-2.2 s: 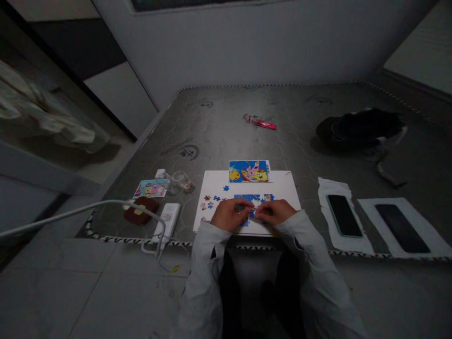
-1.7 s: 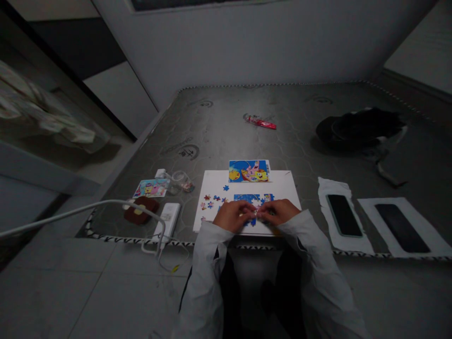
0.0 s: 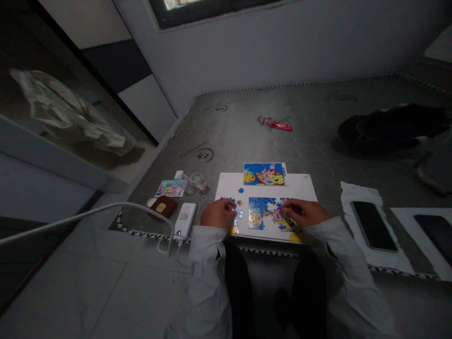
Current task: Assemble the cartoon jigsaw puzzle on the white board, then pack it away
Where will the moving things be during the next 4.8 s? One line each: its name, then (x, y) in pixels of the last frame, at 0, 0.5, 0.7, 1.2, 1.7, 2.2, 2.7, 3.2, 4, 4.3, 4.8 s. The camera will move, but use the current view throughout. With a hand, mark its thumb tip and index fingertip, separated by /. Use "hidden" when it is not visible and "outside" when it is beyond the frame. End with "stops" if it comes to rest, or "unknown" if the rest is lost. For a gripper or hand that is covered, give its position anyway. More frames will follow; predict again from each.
dark blue puzzle piece: (241, 190) (241, 190) (241, 190) (241, 190) (241, 190) (241, 190) (241, 190) (241, 190) (260, 187) (276, 196) (281, 197)
left hand: (233, 214)/(234, 208) (235, 213)/(234, 209) (246, 208)/(246, 203) (274, 208)/(275, 207) (273, 206)/(274, 203) (246, 202)/(245, 199) (228, 208)/(229, 207) (238, 194)/(238, 190) (256, 193)/(260, 188) (277, 198)/(274, 197) (269, 199)/(271, 197)
right hand: (283, 210)/(282, 212) (284, 210)/(282, 211) (285, 210)/(283, 211) (281, 210)/(279, 211) (281, 209)/(279, 210) (283, 207)/(281, 207) (284, 207)/(283, 207) (284, 207)/(283, 208) (281, 203)/(279, 202) (280, 201)/(278, 201) (285, 197)/(284, 200)

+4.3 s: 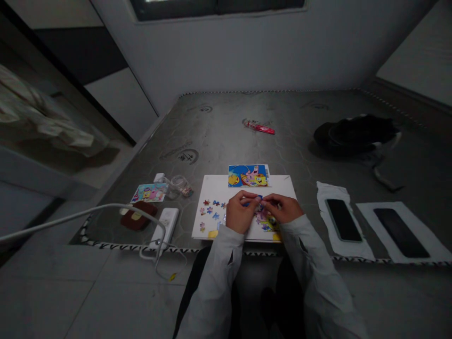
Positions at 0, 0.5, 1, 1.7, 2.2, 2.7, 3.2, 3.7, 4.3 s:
left hand: (260, 199)/(258, 198) (253, 201)/(255, 199) (256, 203)/(257, 201) (256, 204)/(258, 201) (256, 204)/(258, 199) (260, 207)/(263, 202) (262, 210)/(263, 203) (252, 203)/(254, 198) (218, 201)/(218, 200)
right hand: (263, 203)/(261, 203) (268, 198)/(267, 201) (267, 201)/(268, 207) (265, 201)/(266, 206) (270, 200)/(273, 202) stops

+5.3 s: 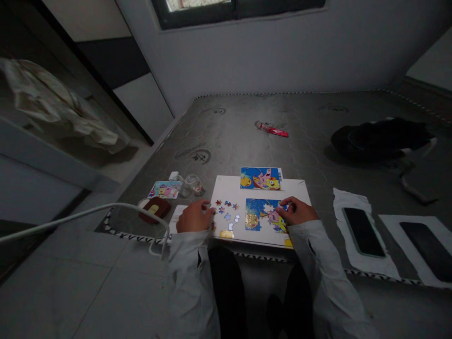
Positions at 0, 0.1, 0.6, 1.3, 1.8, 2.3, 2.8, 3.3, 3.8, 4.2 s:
blue patterned puzzle piece: (221, 210) (221, 210) (221, 210) (221, 210) (221, 210) (223, 210) (240, 206) (267, 205) (268, 205) (271, 208)
left hand: (212, 209)/(209, 204) (213, 210)/(211, 205) (214, 209)/(210, 204) (212, 217)/(213, 210) (215, 214)/(214, 209) (224, 213)/(220, 209) (237, 206)/(237, 204) (265, 204)/(270, 203) (266, 204)/(270, 202) (267, 208)/(267, 206)

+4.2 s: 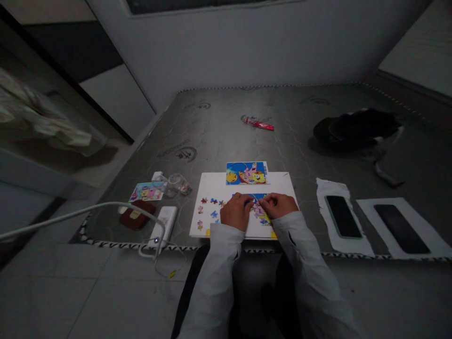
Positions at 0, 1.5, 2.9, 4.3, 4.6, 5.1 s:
left hand: (252, 203)/(253, 200) (255, 203)/(255, 201) (255, 202)/(254, 200) (199, 202)/(198, 201) (207, 210)/(205, 207) (220, 219)/(221, 210)

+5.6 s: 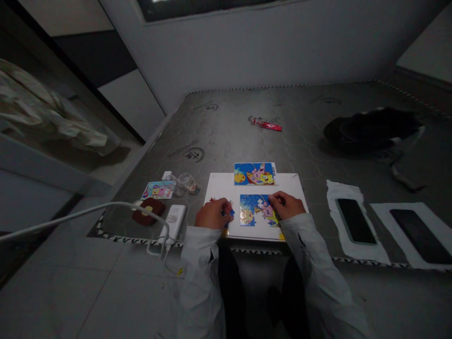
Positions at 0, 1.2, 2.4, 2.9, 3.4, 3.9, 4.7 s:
glossy blue puzzle piece: (232, 213) (262, 201) (262, 202) (262, 203) (262, 204) hidden hidden
left hand: (230, 218)/(230, 212) (259, 201)/(261, 198) (258, 202)/(258, 201) (257, 202)/(257, 201) (221, 193)/(220, 193) (206, 197)/(203, 198) (203, 205)/(202, 204)
right hand: (269, 197)/(271, 201) (266, 201)/(268, 201) (265, 205)/(265, 203) (264, 204)/(265, 202) (264, 204)/(265, 202) (280, 198)/(282, 196) (286, 210)/(288, 204)

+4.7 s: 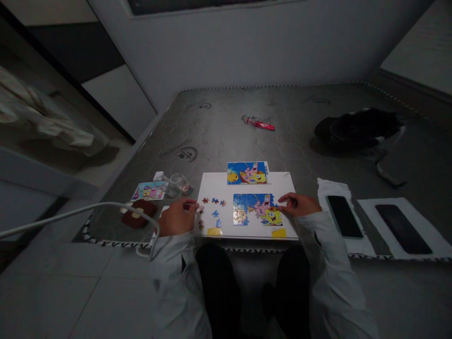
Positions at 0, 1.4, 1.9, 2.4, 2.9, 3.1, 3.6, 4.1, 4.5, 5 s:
light blue puzzle piece: (215, 214) (215, 214) (216, 213) (247, 205) (262, 206) (264, 206) (266, 205) (274, 198) stops
left hand: (195, 205)/(195, 204) (214, 219)/(211, 212) (216, 216)/(215, 212) (245, 204)/(251, 201) (262, 210)/(264, 208) (261, 209)/(263, 203) (265, 211)/(265, 198) (270, 211)/(271, 210) stops
right hand: (278, 208)/(280, 203) (281, 198)/(281, 199) (281, 198)/(281, 199) (270, 200)/(268, 199) (266, 210)/(264, 202) (267, 211)/(265, 205) (270, 209)/(267, 205) (279, 200)/(277, 198) stops

